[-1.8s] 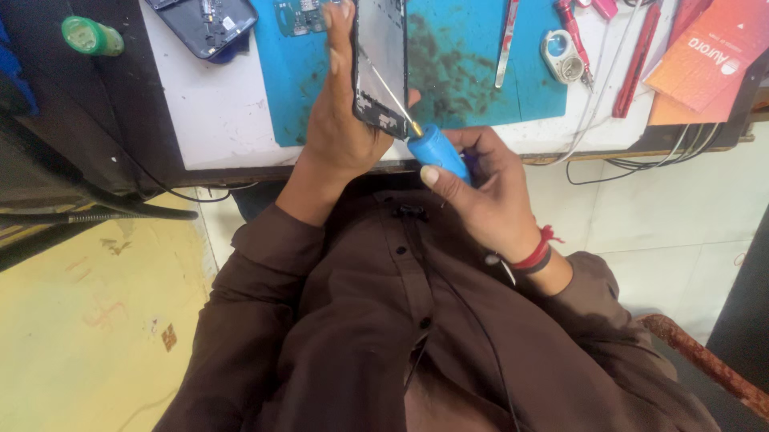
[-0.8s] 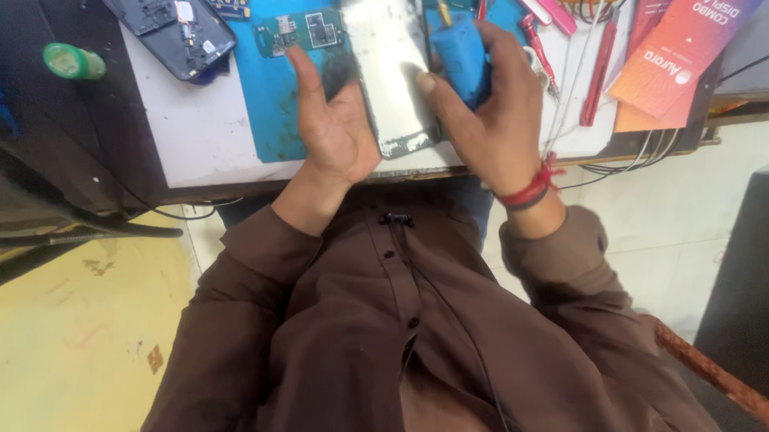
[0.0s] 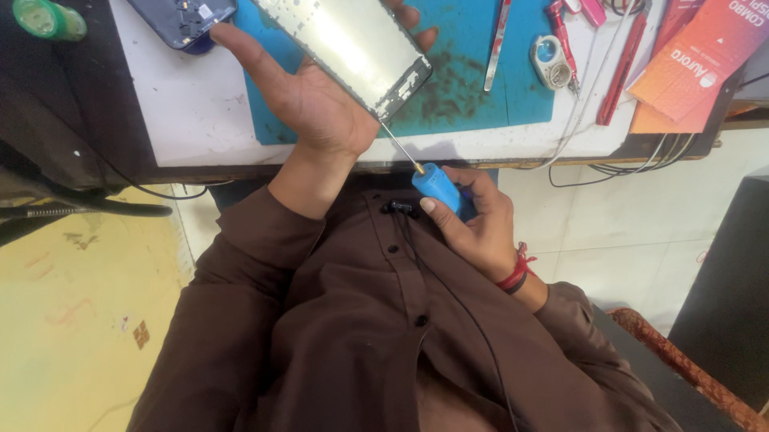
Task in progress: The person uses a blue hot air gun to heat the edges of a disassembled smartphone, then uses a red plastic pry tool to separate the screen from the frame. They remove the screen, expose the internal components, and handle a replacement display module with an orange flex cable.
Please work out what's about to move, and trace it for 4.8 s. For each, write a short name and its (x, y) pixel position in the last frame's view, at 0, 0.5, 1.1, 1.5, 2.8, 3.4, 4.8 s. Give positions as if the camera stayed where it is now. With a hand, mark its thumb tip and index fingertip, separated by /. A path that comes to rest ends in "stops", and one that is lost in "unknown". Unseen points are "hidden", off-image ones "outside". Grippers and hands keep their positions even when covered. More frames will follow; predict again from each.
black and silver phone frame: (345, 36) (342, 41) (345, 42) (345, 44) (356, 47) (360, 49) (379, 49)
blue electric tool with metal rod: (440, 190) (428, 184) (426, 181) (423, 180) (411, 172) (409, 169) (404, 177)
left hand: (215, 50)/outside (217, 58)/(365, 2) (221, 59)/(371, 2) (234, 41)/(374, 10) (277, 40)/(374, 9) (289, 38)/(385, 12) (327, 68)/(391, 10)
right hand: (427, 200)/(447, 174) (417, 197)/(431, 171) (414, 195)/(429, 167) (410, 194)/(427, 167) (401, 187)/(414, 162) (399, 186)/(410, 156) (396, 192)/(403, 158)

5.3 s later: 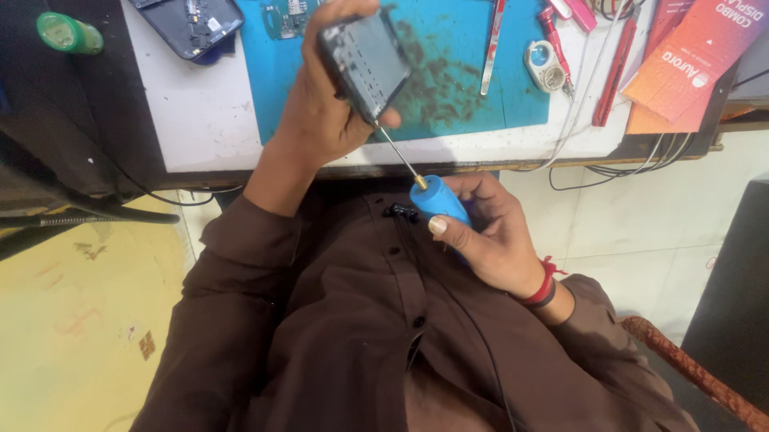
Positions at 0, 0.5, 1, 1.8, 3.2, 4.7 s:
black and silver phone frame: (367, 62) (384, 51) (377, 53) (378, 51) (373, 51) (338, 29)
blue electric tool with metal rod: (441, 204) (445, 207) (439, 207) (433, 203) (416, 201) (450, 172)
left hand: (401, 126)/(340, 10) (407, 113)/(344, 29) (412, 105)/(342, 34) (413, 102)/(346, 33) (407, 75)/(348, 34) (340, 55)/outside
right hand: (436, 224)/(439, 187) (435, 224)/(448, 193) (430, 226)/(441, 194) (427, 218)/(436, 187) (413, 214)/(415, 182) (437, 194)/(458, 158)

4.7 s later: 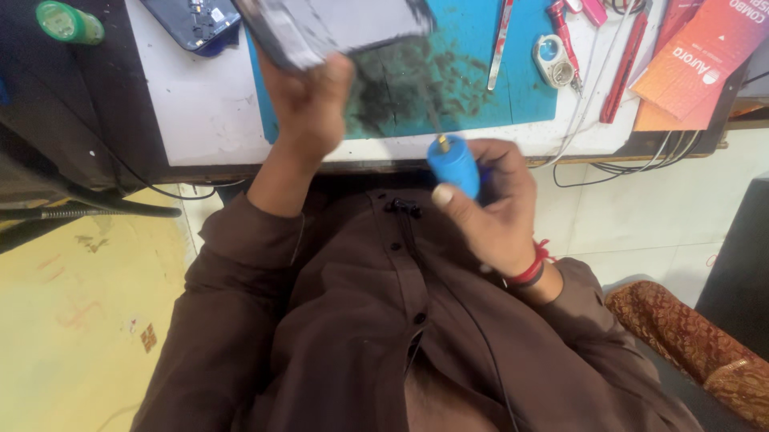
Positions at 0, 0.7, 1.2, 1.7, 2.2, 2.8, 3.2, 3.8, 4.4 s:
black and silver phone frame: (342, 18) (373, 95) (372, 96) (369, 95) (366, 91) (359, 81) (351, 76) (340, 72) (327, 67)
blue electric tool with metal rod: (455, 168) (533, 107) (529, 125) (516, 136) (503, 148) (487, 170) (479, 178) (473, 188) (460, 194)
left hand: (344, 46)/outside (322, 23)/(414, 39) (325, 29)/(415, 47) (325, 29)/(407, 36) (321, 23)/(405, 29) (305, 5)/(394, 32) (295, 3)/(388, 21) (278, 3)/(373, 18) (254, 10)/(348, 9)
right hand: (442, 191)/(464, 154) (505, 118)/(549, 91) (503, 134)/(543, 107) (494, 145)/(526, 115) (484, 158)/(513, 129) (473, 183)/(495, 151) (471, 193)/(486, 159) (463, 202)/(478, 170) (444, 208)/(466, 176)

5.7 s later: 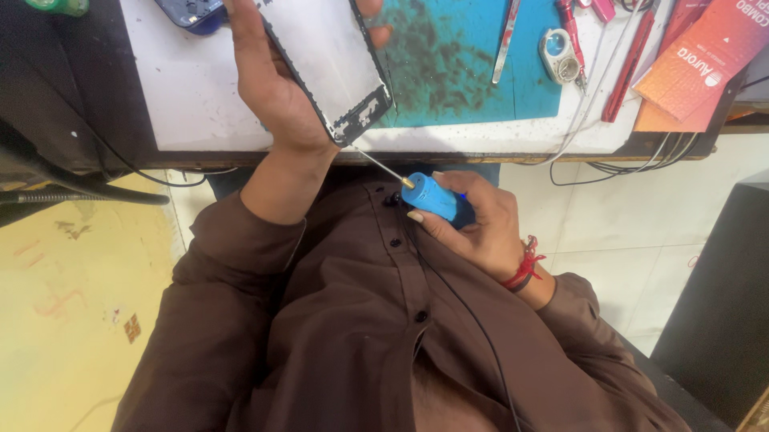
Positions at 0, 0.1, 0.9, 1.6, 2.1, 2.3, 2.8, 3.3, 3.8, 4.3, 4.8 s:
black and silver phone frame: (318, 50) (313, 48) (313, 43) (328, 48) (335, 48) (339, 47) (353, 49) (368, 53) (409, 101) (406, 51) (331, 53)
blue electric tool with metal rod: (436, 200) (434, 199) (412, 178) (401, 170) (397, 173) (395, 173) (394, 181) (436, 182) (549, 84) (522, 80) (449, 121)
left hand: (231, 7)/outside (222, 10)/outside (214, 24)/outside (241, 53)/(358, 9) (262, 59)/outside (270, 60)/outside (297, 70)/outside (297, 44)/(401, 2) (313, 15)/(451, 69) (282, 152)/outside (278, 111)/outside
right hand: (418, 216)/(441, 180) (417, 217)/(438, 180) (396, 199)/(414, 163) (387, 195)/(400, 153) (384, 196)/(395, 157) (386, 197)/(393, 158) (389, 201)/(389, 157) (437, 198)/(445, 156) (506, 101)/(531, 61) (507, 54)/(505, 36) (434, 99)/(426, 90)

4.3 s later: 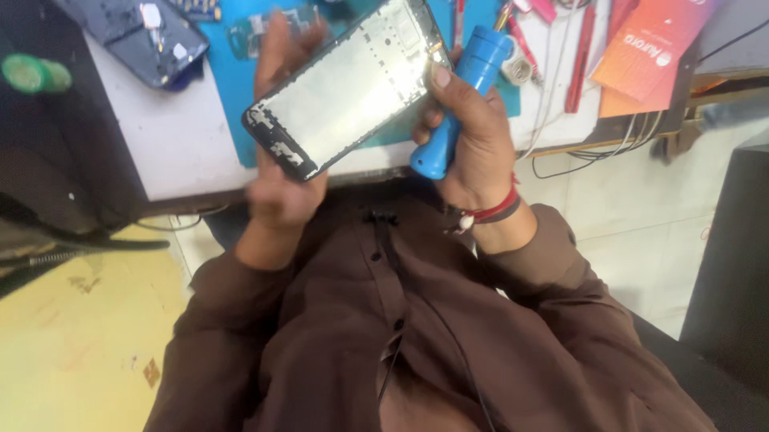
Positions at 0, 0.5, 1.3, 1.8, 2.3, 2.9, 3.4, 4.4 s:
black and silver phone frame: (348, 86) (284, 96) (256, 70) (253, 70) (259, 69) (266, 69) (266, 76) (280, 85)
blue electric tool with metal rod: (463, 96) (405, 141) (429, 185) (425, 191) (418, 196) (417, 194) (400, 191) (380, 181)
left hand: (237, 190)/(278, 26) (234, 154)/(246, 1) (119, 86)/(264, 37) (123, 87)/(264, 37) (139, 93)/(221, 31) (129, 76)/(197, 7) (106, 83)/(282, 47) (158, 101)/(295, 27)
right hand: (443, 76)/(443, 60) (387, 123)/(382, 115) (414, 196)/(437, 166) (411, 201)/(435, 172) (402, 209)/(423, 177) (399, 206)/(421, 174) (384, 207)/(403, 175) (363, 203)/(379, 164)

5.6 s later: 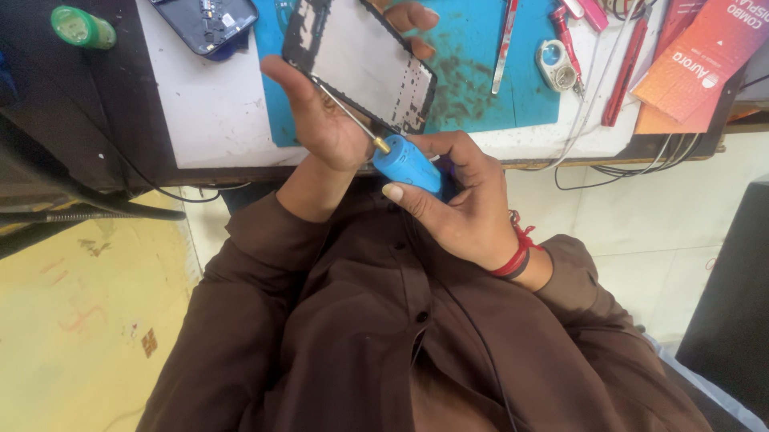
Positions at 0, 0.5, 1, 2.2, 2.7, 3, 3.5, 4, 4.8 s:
black and silver phone frame: (361, 60) (369, 66) (371, 71) (350, 62) (329, 59) (392, 80) (400, 112) (435, 105) (428, 98)
blue electric tool with metal rod: (410, 166) (432, 138) (446, 115) (481, 154) (609, 104) (684, 54) (695, 47) (705, 41) (687, 64)
left hand: (259, 78)/(375, 3) (271, 88)/(397, 10) (277, 92)/(403, 10) (240, 73)/outside (272, 92)/outside (416, 116)/(346, 54) (413, 181)/(353, 109) (412, 167)/(427, 149) (422, 164)/(438, 155)
right hand: (390, 191)/(407, 146) (410, 158)/(433, 120) (422, 135)/(451, 103) (459, 165)/(485, 139) (585, 110)/(625, 90) (658, 59)/(711, 30) (652, 46)/(668, 33) (645, 49)/(661, 40) (442, 42)/(452, 42)

